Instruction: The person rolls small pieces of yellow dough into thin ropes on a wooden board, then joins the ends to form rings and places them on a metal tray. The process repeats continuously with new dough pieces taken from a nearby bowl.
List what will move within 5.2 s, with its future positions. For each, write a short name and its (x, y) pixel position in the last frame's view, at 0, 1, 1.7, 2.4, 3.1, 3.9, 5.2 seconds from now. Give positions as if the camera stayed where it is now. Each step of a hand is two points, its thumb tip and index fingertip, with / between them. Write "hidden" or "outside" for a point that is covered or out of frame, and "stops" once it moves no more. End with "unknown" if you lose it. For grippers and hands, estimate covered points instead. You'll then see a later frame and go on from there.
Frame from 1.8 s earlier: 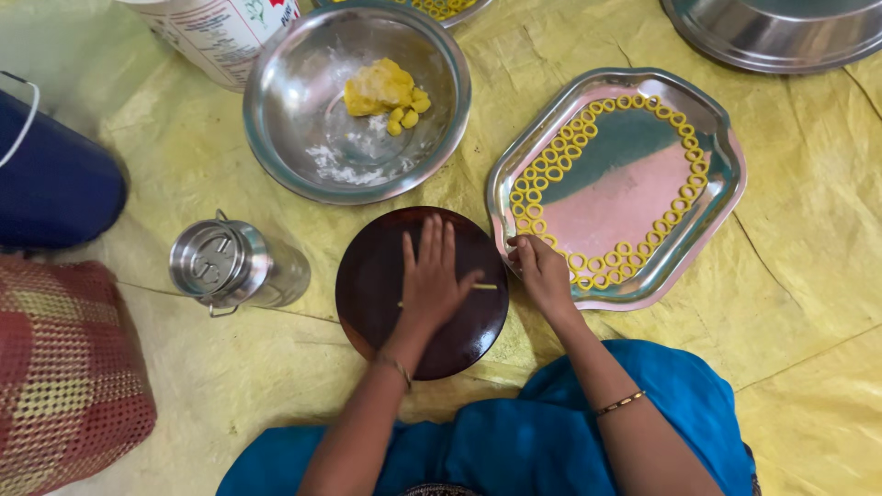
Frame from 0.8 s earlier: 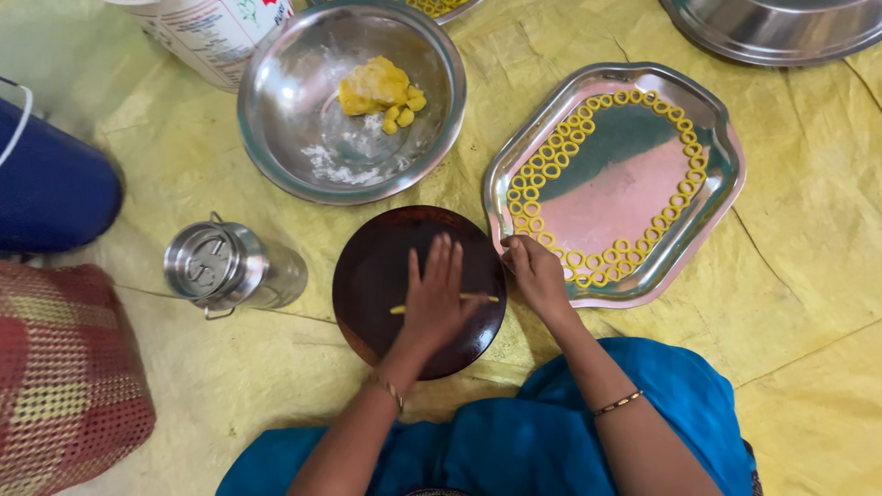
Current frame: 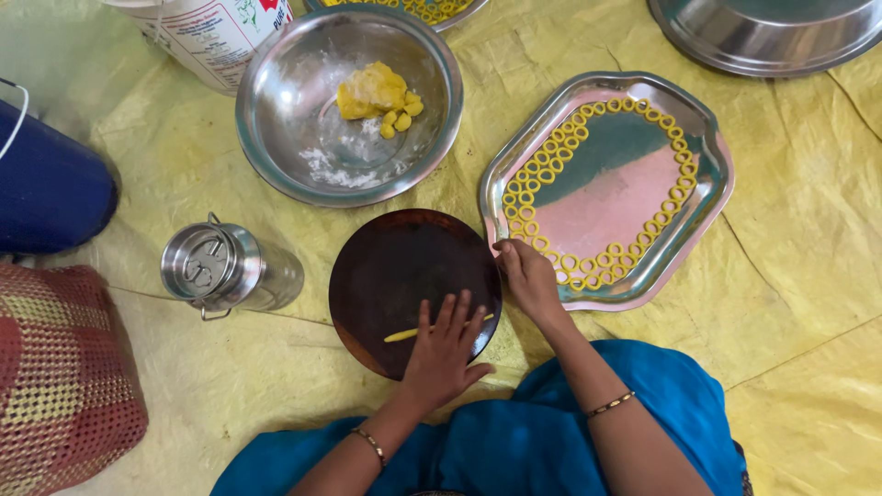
thin yellow dough rope: (438, 327) (446, 328) (438, 295) (438, 296) (447, 325) (446, 315) (438, 298)
left hand: (495, 367)/(480, 306) (500, 351)/(465, 293) (474, 283)/(447, 231) (498, 262)/(471, 212) (520, 332)/(504, 273) (534, 318)/(521, 259) (460, 275)/(438, 228)
right hand: (506, 244)/(498, 245) (523, 239)/(512, 241) (517, 237)/(511, 238) (523, 236)/(515, 236) (519, 235)/(512, 236) (535, 230)/(525, 232) (527, 234)/(517, 236)

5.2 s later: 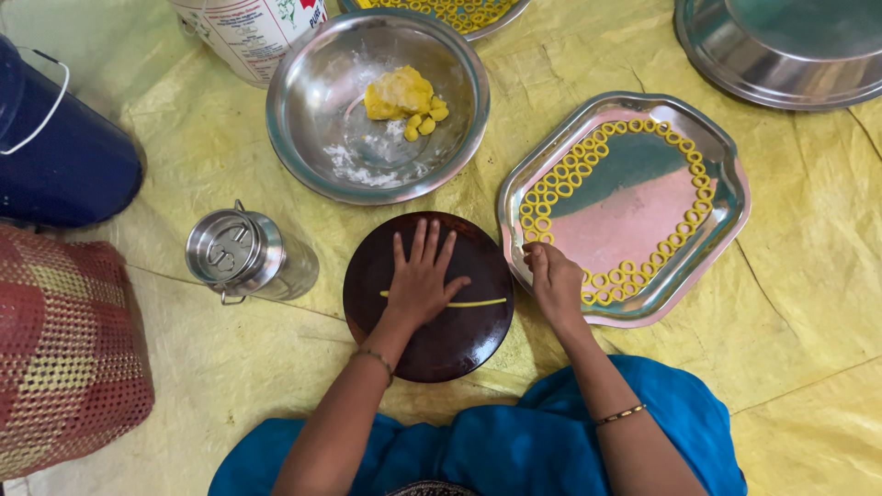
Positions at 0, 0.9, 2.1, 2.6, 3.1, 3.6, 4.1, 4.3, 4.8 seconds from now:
left hand: (468, 282)/(450, 234) (464, 264)/(443, 217) (445, 324)/(430, 291) (421, 321)/(418, 310) (484, 328)/(452, 283) (483, 318)/(444, 275) (413, 318)/(401, 293) (413, 312)/(408, 306) (441, 313)/(438, 295)
right hand: (539, 246)/(528, 248) (538, 246)/(529, 248) (497, 284)/(509, 258) (503, 316)/(497, 270) (509, 282)/(512, 253) (506, 275)/(513, 251) (505, 273)/(509, 259) (497, 279)/(499, 264) (446, 331)/(443, 303)

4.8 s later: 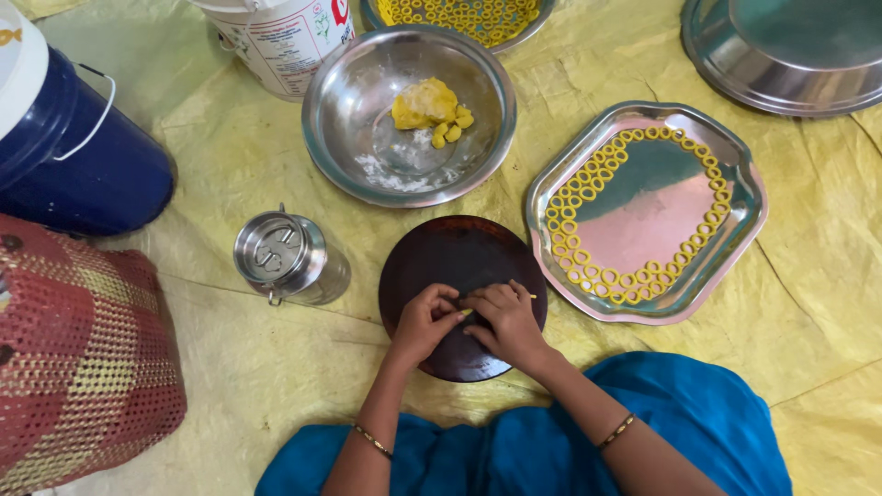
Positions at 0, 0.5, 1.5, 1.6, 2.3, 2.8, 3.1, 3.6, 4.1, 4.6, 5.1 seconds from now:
thin yellow dough rope: (474, 303) (499, 307) (456, 292) (454, 296) (467, 316) (467, 293) (470, 288) (474, 328) (477, 279) (483, 308) (482, 282)
left hand: (461, 316)/(457, 298) (451, 311)/(449, 301) (399, 278)/(394, 266) (395, 269)/(393, 260) (397, 264)/(399, 256) (395, 269)/(397, 261) (394, 268)/(395, 260) (403, 267)/(406, 257) stops
right hand: (468, 332)/(465, 304) (470, 323)/(472, 314) (503, 280)/(503, 268) (518, 277)/(524, 260) (465, 312)/(463, 265) (462, 254)/(474, 208) (465, 253)/(477, 207) (477, 325)/(489, 276) (486, 213)/(507, 171) (501, 287)/(509, 243) (495, 238)/(511, 194)

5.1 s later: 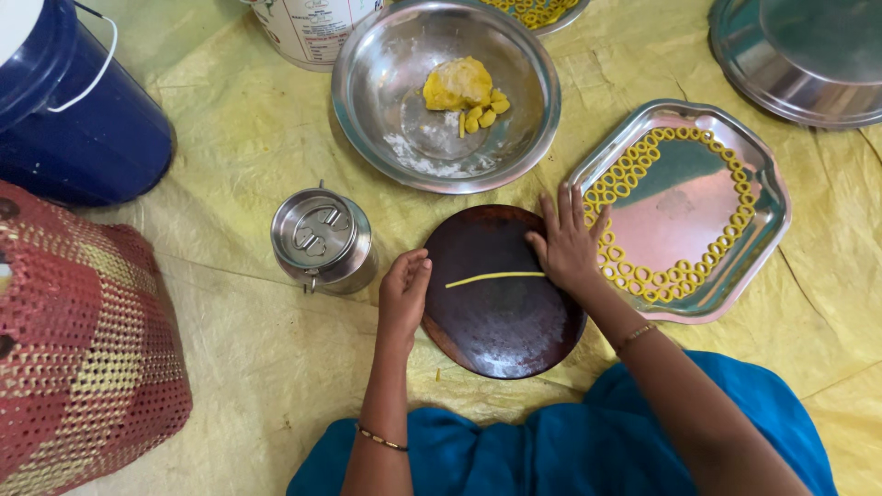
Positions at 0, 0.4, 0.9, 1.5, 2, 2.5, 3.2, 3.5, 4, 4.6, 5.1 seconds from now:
thin yellow dough rope: (507, 274) (508, 307) (508, 271) (506, 298) (508, 276) (514, 297) (511, 290) (510, 294) (502, 270) (501, 279) (503, 298)
left hand: (428, 261)/(429, 252) (432, 262)/(431, 249) (427, 261)/(428, 249) (430, 259)/(431, 248) (429, 257)/(431, 246) (429, 254)/(431, 243) (428, 254)/(430, 243) (423, 253)/(427, 242) (427, 256)/(428, 246) (415, 251)/(412, 239) (414, 250)/(414, 240)
right hand: (523, 230)/(543, 185) (525, 282)/(538, 239) (538, 189)/(561, 153) (521, 270)/(530, 226) (449, 258)/(455, 212) (450, 327)/(453, 274) (437, 306)/(440, 255) (459, 321)/(458, 269) (444, 252)/(451, 208) (414, 276)/(420, 231) (419, 319)/(421, 267)

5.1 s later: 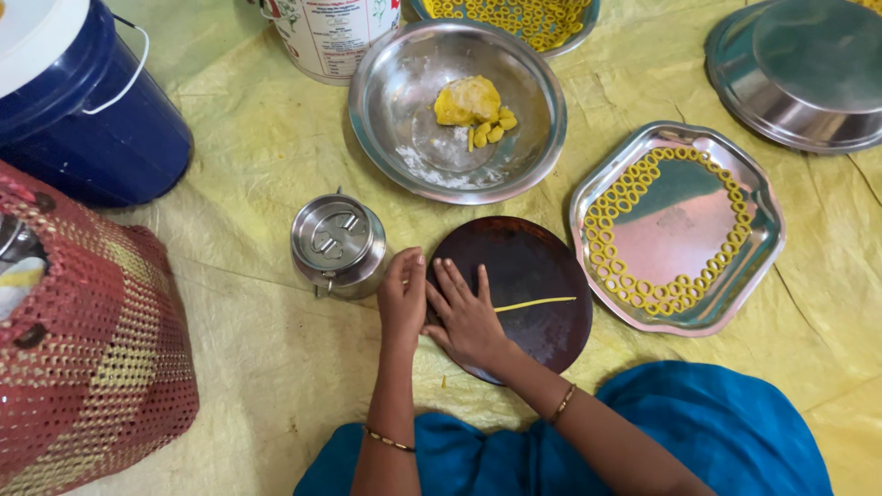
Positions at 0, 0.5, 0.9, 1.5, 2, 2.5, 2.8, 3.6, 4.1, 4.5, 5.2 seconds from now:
right hand: (423, 328)/(426, 277) (582, 322)/(602, 282) (561, 336)/(582, 295) (554, 338)/(574, 294) (555, 342)/(568, 295) (550, 334)/(564, 287) (557, 365)/(566, 315) (546, 360)/(555, 310) (546, 351)/(561, 303) (537, 374)/(545, 322) (523, 375)/(530, 319)

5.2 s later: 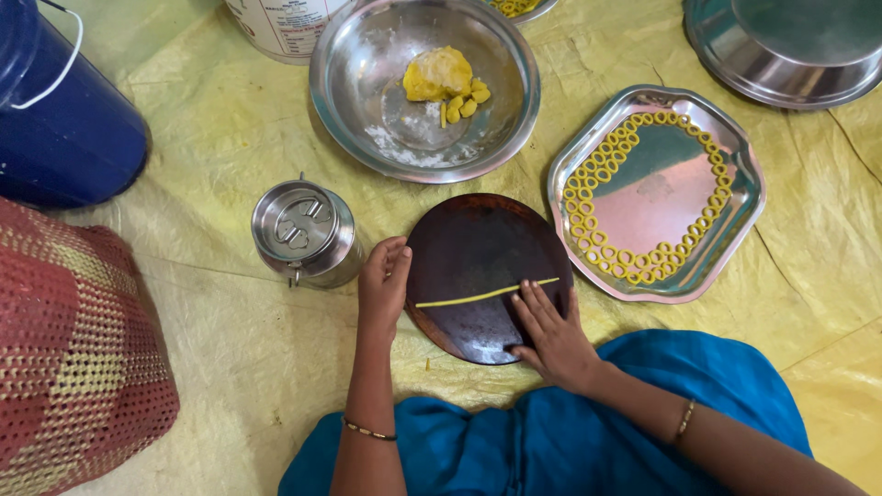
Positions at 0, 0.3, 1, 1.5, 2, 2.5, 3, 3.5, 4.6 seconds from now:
thin yellow dough rope: (488, 295) (486, 289) (486, 291) (486, 278) (483, 272) (490, 291) (484, 262) (493, 294) (493, 277)
right hand: (512, 351)/(517, 295) (504, 333)/(511, 280) (500, 352)/(502, 296) (498, 331)/(499, 276) (480, 314)/(485, 262) (498, 360)/(498, 302) (463, 301)/(469, 250) (493, 370)/(492, 313) (465, 332)/(470, 279)

